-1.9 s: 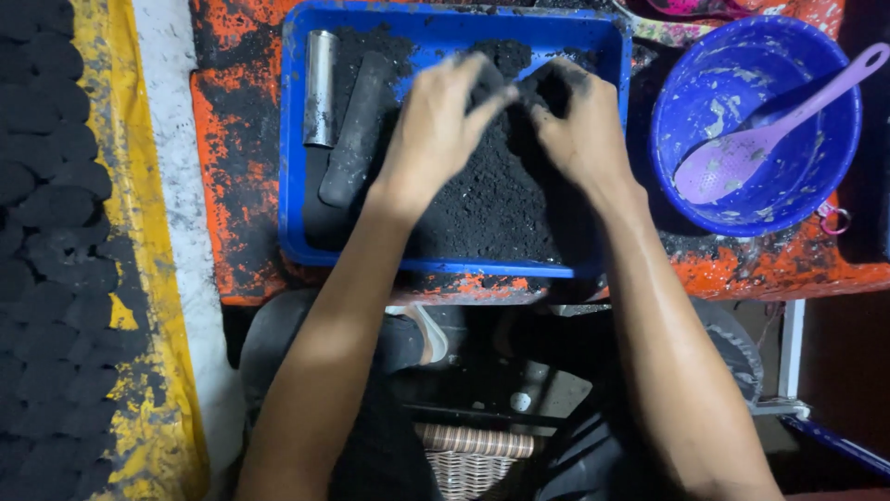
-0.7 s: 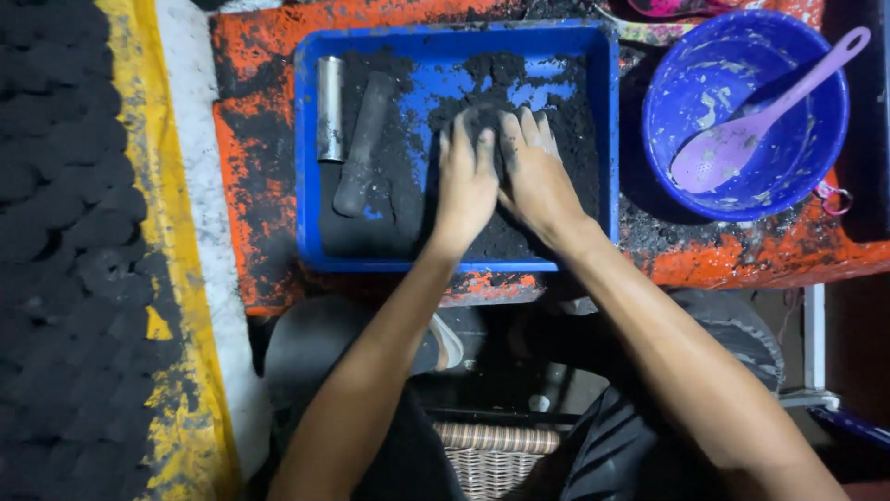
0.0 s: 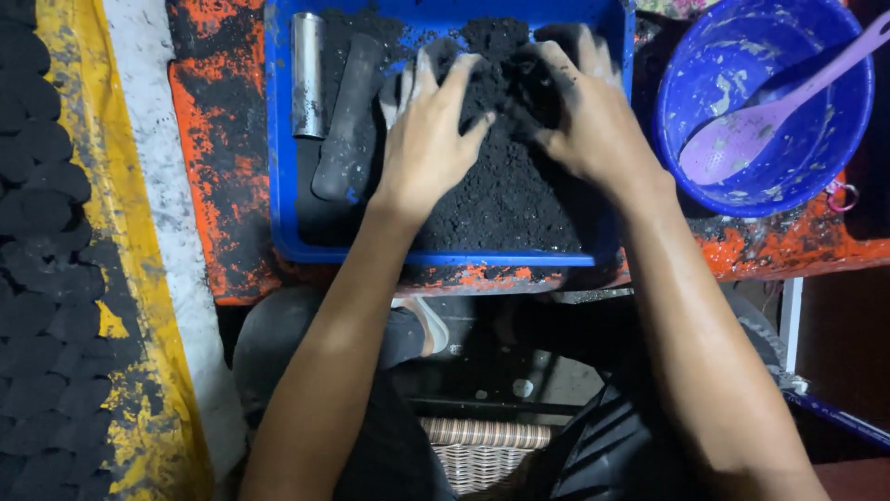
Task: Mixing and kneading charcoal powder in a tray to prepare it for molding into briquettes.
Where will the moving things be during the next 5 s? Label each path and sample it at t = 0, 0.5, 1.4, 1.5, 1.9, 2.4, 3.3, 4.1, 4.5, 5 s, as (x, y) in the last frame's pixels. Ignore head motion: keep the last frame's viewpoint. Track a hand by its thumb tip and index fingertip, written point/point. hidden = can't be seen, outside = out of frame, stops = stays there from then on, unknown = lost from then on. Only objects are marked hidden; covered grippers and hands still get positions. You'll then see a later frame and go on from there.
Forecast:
left hand: (492, 113)/(476, 58) (488, 110)/(474, 68) (474, 170)/(466, 80) (453, 176)/(463, 81) (471, 122)/(470, 92) (499, 105)/(475, 68) (535, 217)/(512, 78) (507, 107)/(497, 78) (492, 65)/(455, 47) (506, 179)/(430, 123)
right hand: (508, 116)/(522, 49) (528, 140)/(522, 115) (513, 126)/(527, 101) (515, 169)/(522, 54) (529, 129)/(502, 98) (503, 92)/(530, 111) (551, 77)/(549, 88) (528, 83)/(553, 94) (548, 100)/(548, 68) (503, 204)/(538, 91)

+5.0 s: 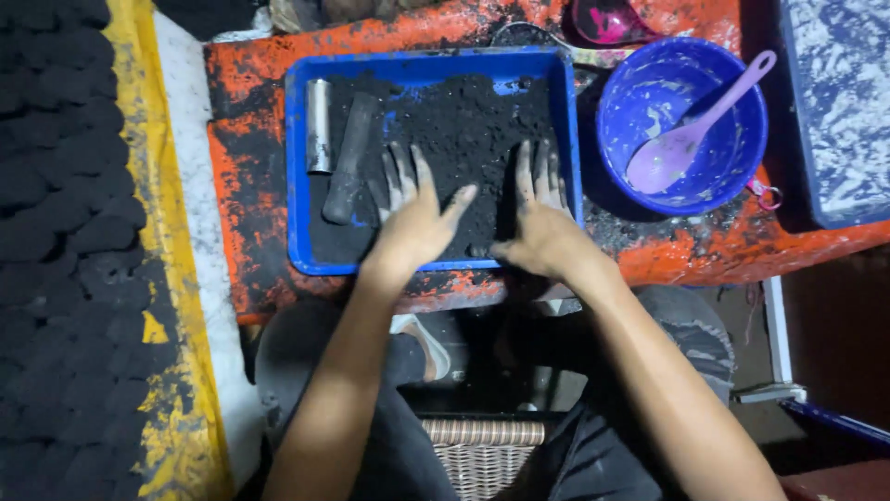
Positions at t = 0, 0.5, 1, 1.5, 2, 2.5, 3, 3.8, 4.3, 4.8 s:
left hand: (479, 182)/(420, 147) (472, 128)/(456, 105) (463, 125)/(458, 145) (477, 119)/(462, 92) (469, 124)/(440, 154) (457, 110)/(456, 127) (467, 117)/(428, 79) (469, 120)/(465, 104) (461, 120)/(459, 101) (485, 193)/(490, 133)
right hand: (484, 211)/(504, 120) (478, 176)/(484, 109) (492, 144)/(495, 150) (493, 130)/(487, 99) (497, 114)/(530, 137) (497, 116)/(491, 92) (475, 139)/(499, 71) (496, 152)/(489, 123) (492, 116)/(488, 112) (489, 141)/(499, 143)

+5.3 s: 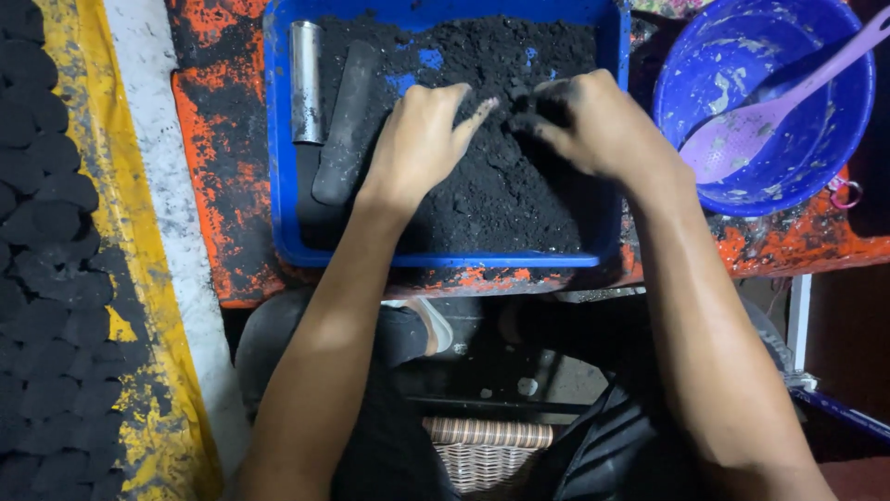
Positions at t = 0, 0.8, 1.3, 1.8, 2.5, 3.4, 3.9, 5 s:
black charcoal powder: (501, 146) (493, 145) (496, 146) (495, 146) (492, 147) (495, 148) (492, 150) (477, 144)
left hand: (492, 108)/(458, 116) (486, 110)/(456, 111) (486, 124)/(464, 63) (470, 112)/(467, 69) (474, 87)/(469, 86) (471, 97)/(464, 68) (471, 100)/(464, 69) (456, 106)/(460, 82)
right hand: (529, 124)/(524, 113) (525, 100)/(542, 109) (522, 144)/(515, 71) (537, 105)/(544, 110) (521, 91)/(529, 83) (529, 99)/(527, 95) (524, 109)/(540, 111) (503, 204)/(503, 210)

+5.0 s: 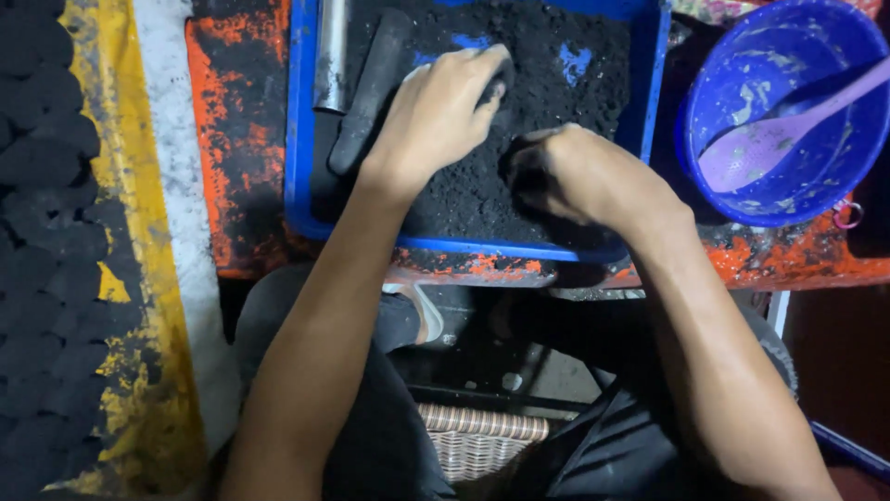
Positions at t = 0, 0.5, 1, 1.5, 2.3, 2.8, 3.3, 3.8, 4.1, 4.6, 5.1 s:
black charcoal powder: (515, 125) (518, 127) (519, 130) (516, 132) (523, 130) (522, 133) (524, 129) (513, 130) (494, 141) (500, 130) (522, 122)
left hand: (496, 85)/(502, 61) (497, 90)/(505, 60) (499, 91)/(507, 60) (502, 92)/(506, 63) (502, 96)/(505, 73) (501, 95)/(506, 68) (502, 96)/(503, 72) (475, 58)/(487, 36) (472, 58)/(484, 33) (469, 40)/(465, 10) (472, 36)/(460, 4)
right hand: (534, 190)/(534, 196) (526, 197)/(516, 168) (539, 135)/(550, 145) (539, 141)/(526, 135) (537, 206)/(542, 200) (555, 210)/(543, 192) (550, 209)/(537, 194) (507, 215)/(521, 83) (520, 165)/(489, 114) (523, 130)/(510, 76) (455, 152)/(432, 141)

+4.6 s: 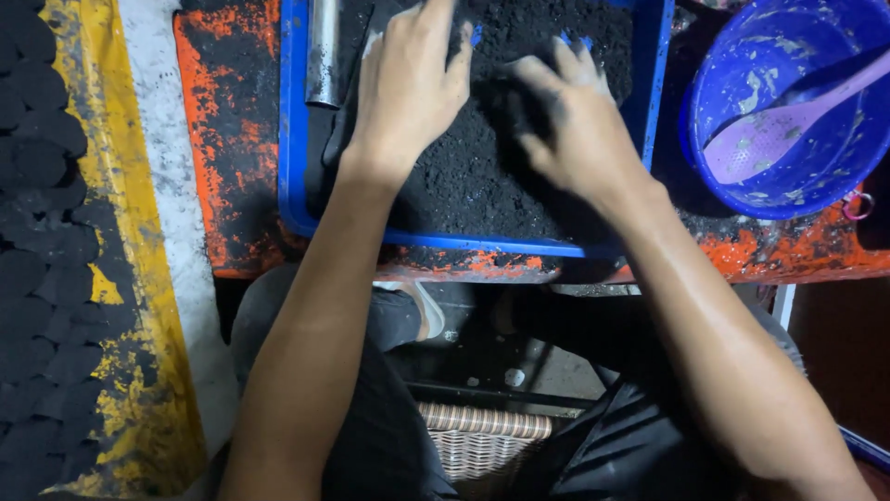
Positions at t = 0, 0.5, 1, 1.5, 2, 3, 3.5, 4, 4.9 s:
black charcoal powder: (498, 122) (521, 114) (506, 124) (511, 124) (510, 120) (519, 125) stops
left hand: (465, 28)/outside (468, 24)/outside (473, 32)/outside (479, 61)/(483, 10) (465, 117)/(472, 105) (494, 89)/(493, 55) (498, 91)/(493, 59) (504, 78)/(494, 51) (510, 86)/(490, 86)
right hand: (522, 122)/(508, 66) (452, 146)/(429, 135) (527, 76)/(544, 84) (592, 70)/(548, 51) (546, 123)/(520, 73) (534, 80)/(543, 84) (541, 83)/(559, 98) (539, 94)/(539, 85) (586, 91)/(535, 54)

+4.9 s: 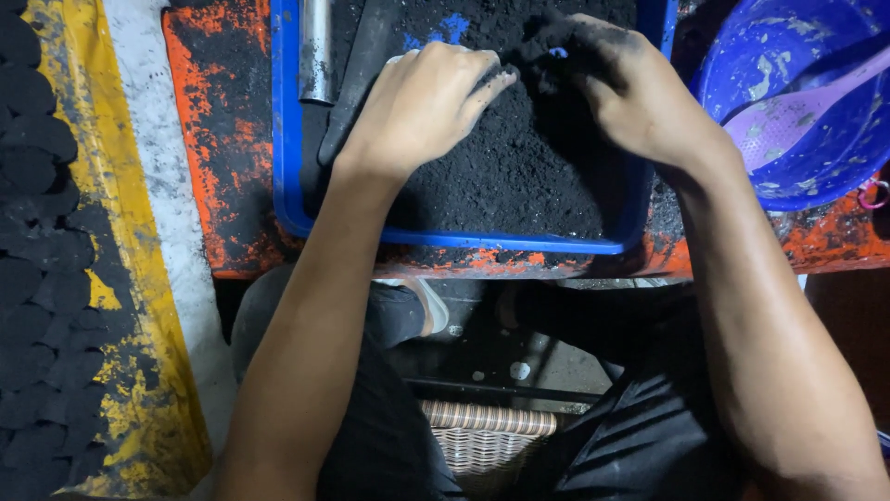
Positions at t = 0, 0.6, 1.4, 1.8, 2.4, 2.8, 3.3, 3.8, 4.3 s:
black charcoal powder: (520, 118) (502, 125) (513, 123) (530, 112) (544, 113) (545, 108) (542, 127) (531, 122) (529, 120)
left hand: (508, 79)/(488, 79) (514, 58)/(457, 95) (503, 52)/(496, 18) (553, 182)/(533, 23) (496, 121)/(544, 77) (520, 140)/(537, 72) (548, 230)/(529, 130) (536, 193)/(520, 95) (531, 183)/(516, 86)
right hand: (588, 83)/(534, 44) (512, 176)/(503, 61) (549, 71)/(565, 84) (568, 61)/(577, 71) (579, 52)/(565, 32) (572, 98)/(576, 47) (557, 217)/(556, 190) (555, 208)/(568, 209) (553, 131)/(546, 105)

